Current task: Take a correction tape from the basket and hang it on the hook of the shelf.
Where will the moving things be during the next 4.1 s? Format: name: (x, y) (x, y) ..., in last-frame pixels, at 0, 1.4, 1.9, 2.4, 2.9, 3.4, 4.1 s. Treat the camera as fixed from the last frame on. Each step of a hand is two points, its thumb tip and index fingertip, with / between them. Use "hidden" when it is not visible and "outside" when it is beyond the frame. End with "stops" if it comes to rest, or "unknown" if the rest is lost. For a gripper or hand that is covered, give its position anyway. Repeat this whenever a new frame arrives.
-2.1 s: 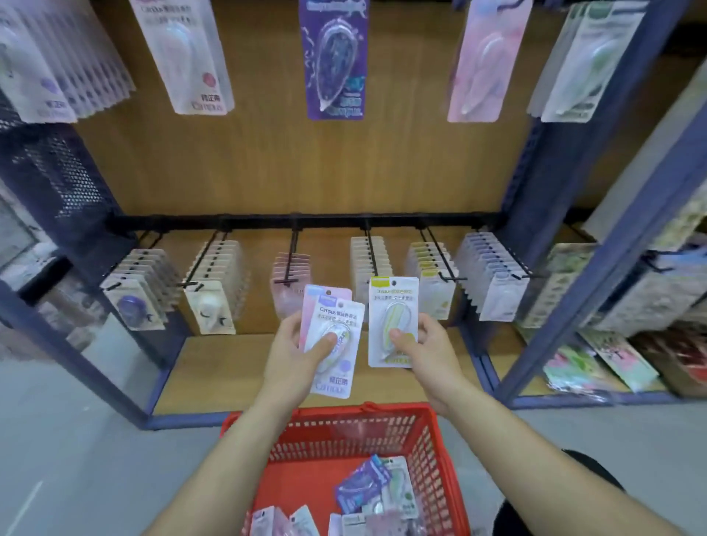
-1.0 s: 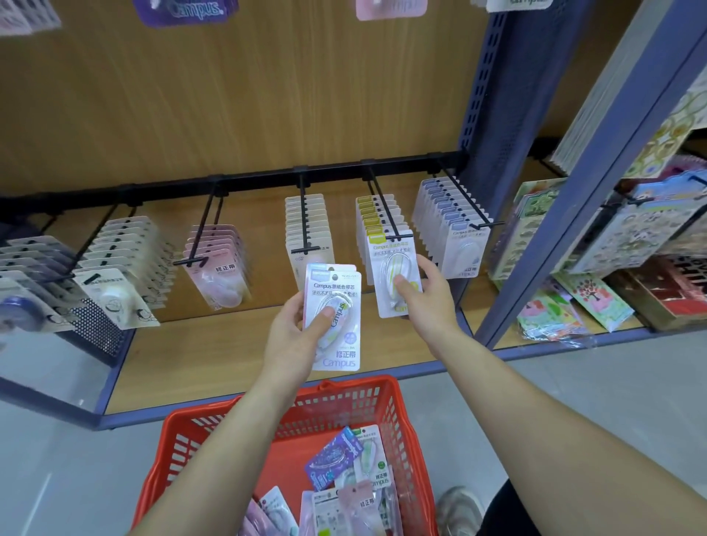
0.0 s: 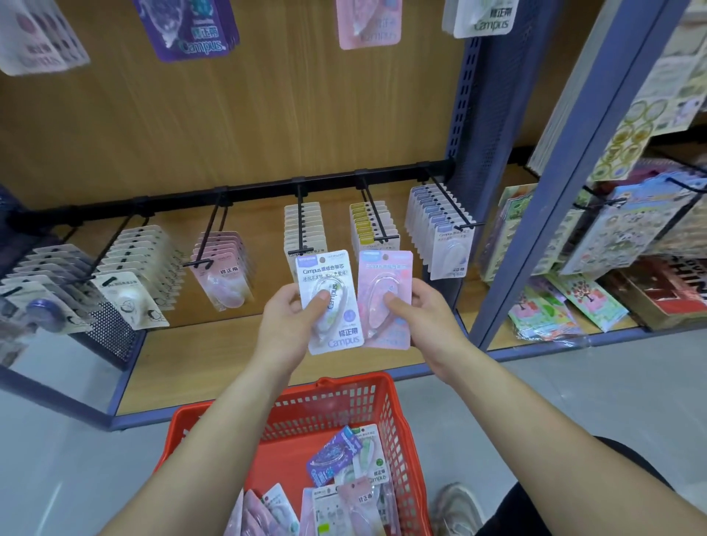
lilac-label white correction tape pack: (329, 302) outside outside outside outside stops
pink correction tape pack: (386, 300) outside outside outside outside (246, 79) outside
left hand: (325, 293)/(323, 290) outside outside outside outside (149, 140)/(143, 118) (262, 65)/(246, 14)
right hand: (387, 295)/(381, 288) outside outside outside outside (260, 78)/(254, 63) outside

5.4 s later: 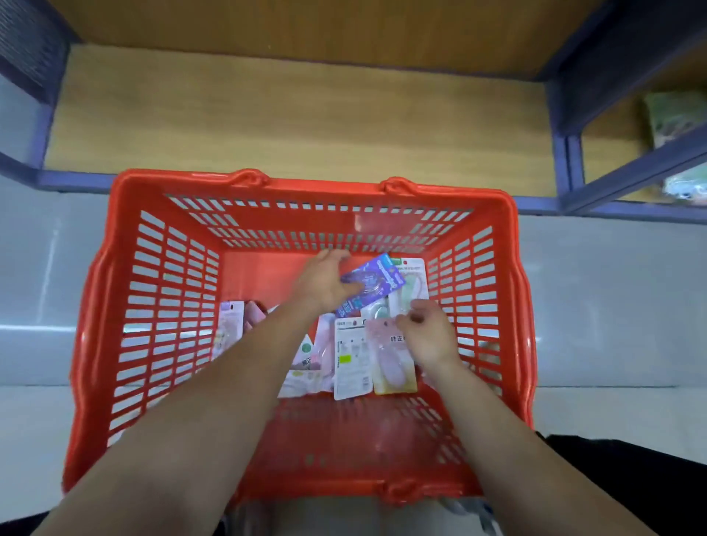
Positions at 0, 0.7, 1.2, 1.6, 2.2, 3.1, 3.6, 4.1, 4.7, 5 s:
purple correction tape pack: (370, 284) (341, 282) (315, 285) (309, 261) (287, 267) (253, 277) (257, 275) hidden hidden hidden
green-label correction tape pack: (408, 284) (381, 286) (373, 286) (326, 289) (287, 309) hidden hidden hidden hidden hidden
pink and yellow correction tape pack: (390, 356) (390, 356) (390, 356) (390, 356) (374, 357) (274, 305) (278, 302) (298, 303) (284, 292) (273, 290)
cream cartoon correction tape pack: (351, 358) (351, 358) (351, 358) (351, 358) (351, 358) (346, 354) (352, 329) (342, 313) (318, 298) (331, 287)
left hand: (363, 289)/(345, 259) (350, 291)/(343, 285) (320, 293)/(314, 281) (334, 292)/(327, 279) (299, 305)/(287, 292) (289, 301)/(271, 287) (293, 296)/(274, 286) (315, 289)/(293, 278) (327, 300)/(304, 284) (319, 285)/(292, 269)
right hand: (401, 319)/(410, 306) (385, 303)/(395, 301) (372, 296)/(387, 286) (341, 294)/(334, 282) (381, 337)/(369, 335) (330, 341)/(347, 309) (367, 314)/(348, 309) (352, 291)/(350, 290) (334, 281)/(333, 288) (336, 278)/(329, 280)

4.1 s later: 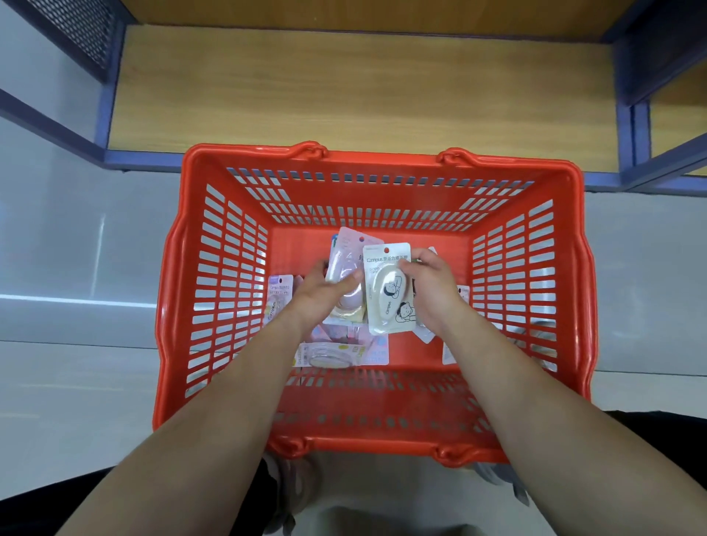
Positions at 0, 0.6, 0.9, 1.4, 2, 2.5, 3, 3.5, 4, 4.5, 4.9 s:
pink and yellow correction tape pack: (349, 276) (337, 265) (335, 260) hidden hidden hidden hidden hidden hidden outside outside
cream cartoon correction tape pack: (389, 288) (367, 273) (386, 260) (529, 126) outside outside outside stops
left hand: (365, 263)/(340, 254) (377, 273)/(351, 259) (377, 256)/(346, 243) (380, 79)/(306, 42) unknown
right hand: (399, 267)/(397, 265) (382, 256)/(381, 263) (390, 251)/(382, 254) (499, 119)/(505, 46) outside outside outside unknown

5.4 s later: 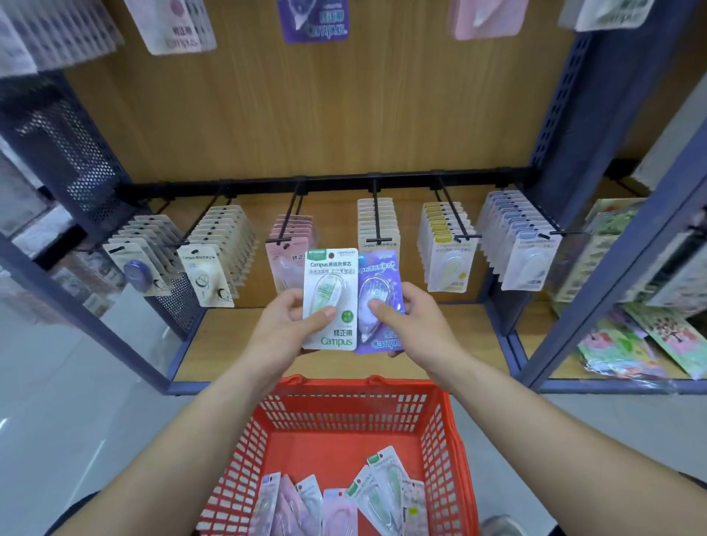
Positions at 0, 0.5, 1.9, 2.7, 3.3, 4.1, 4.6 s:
purple correction tape pack: (380, 302) (226, 204) (479, 65) (482, 54) outside outside outside
green-label correction tape pack: (330, 300) (181, 210) outside outside outside stops
left hand: (331, 313)/(323, 301) (157, 209)/(152, 201) (492, 44)/outside (498, 24)/(464, 2) outside outside (292, 346)/(281, 322)
right hand: (370, 300)/(373, 297) (206, 196)/(208, 192) outside outside (428, 109)/(428, 98) (396, 95)/(402, 87) (356, 311)/(367, 293)

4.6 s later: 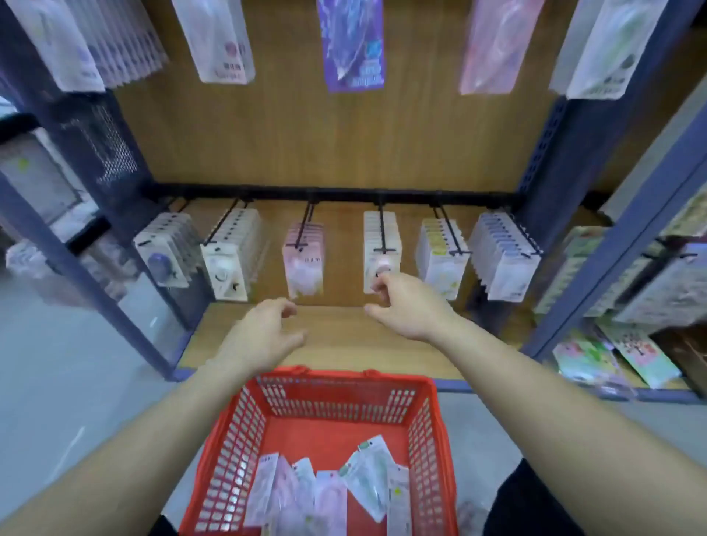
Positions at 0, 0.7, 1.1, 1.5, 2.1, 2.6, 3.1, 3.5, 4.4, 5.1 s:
green-label correction tape pack: (363, 484) (363, 484) (360, 486) (361, 487) (351, 455) (345, 419) (356, 404) (374, 399) (353, 345) (47, 132)
green-label correction tape pack: (379, 464) (379, 464) (370, 467) (367, 471) (344, 434) (325, 409) (323, 384) (335, 378) (309, 323) (64, 200)
lilac-label correction tape pack stack: (262, 488) (285, 476) (293, 472) (299, 485) (298, 474) (298, 424) (287, 414) (295, 388) (248, 322) outside
left hand: (307, 333)/(296, 312) (292, 487)/(269, 448) (294, 485)/(293, 460) (318, 485)/(292, 462) (315, 473)/(310, 466) (319, 415)/(307, 406) (328, 380)/(298, 353) (339, 365)/(313, 344) (317, 318)/(293, 287) (43, 179)/(11, 156)
right hand: (365, 305)/(374, 291) (360, 468)/(386, 452) (358, 485)/(374, 455) (355, 496)/(372, 465) (339, 445)/(353, 443) (332, 401)/(333, 401) (343, 377)/(342, 369) (357, 373)/(360, 361) (352, 336)/(356, 312) (95, 128)/(114, 144)

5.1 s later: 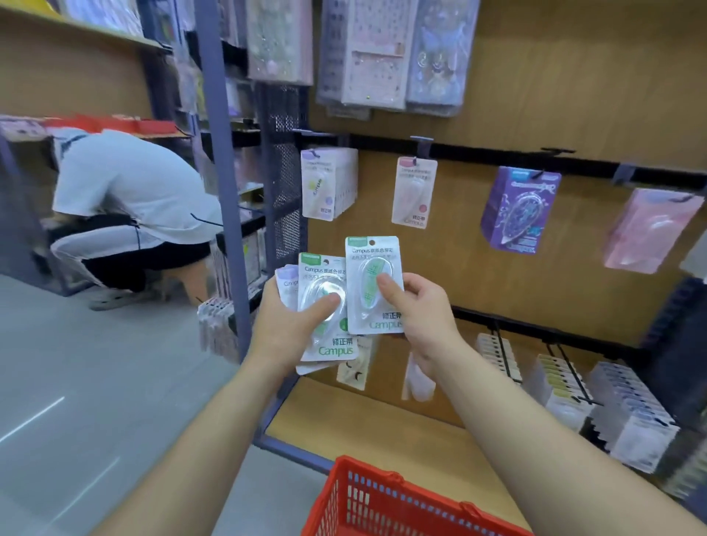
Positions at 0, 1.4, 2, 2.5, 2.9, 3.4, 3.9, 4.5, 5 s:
green-label correction tape pack: (373, 285) (648, 374) outside outside outside outside hidden hidden hidden
green-label correction tape pack: (325, 307) (566, 369) (667, 306) (657, 300) (660, 300) (657, 315) outside outside outside
lilac-label correction tape pack stack: (288, 298) (533, 347) (630, 278) (624, 274) (625, 276) (614, 297) (642, 311) (652, 304) (646, 304)
left hand: (339, 300)/(318, 281) (593, 369)/(542, 334) (687, 304)/(640, 262) (680, 296)/(632, 258) (683, 298)/(637, 261) (693, 307)/(629, 284) (664, 302)/(638, 272) (674, 294)/(645, 262) (669, 295)/(640, 259)
right hand: (378, 277)/(376, 283) (630, 363)/(613, 370) outside outside outside (672, 323)/(666, 325) outside outside outside

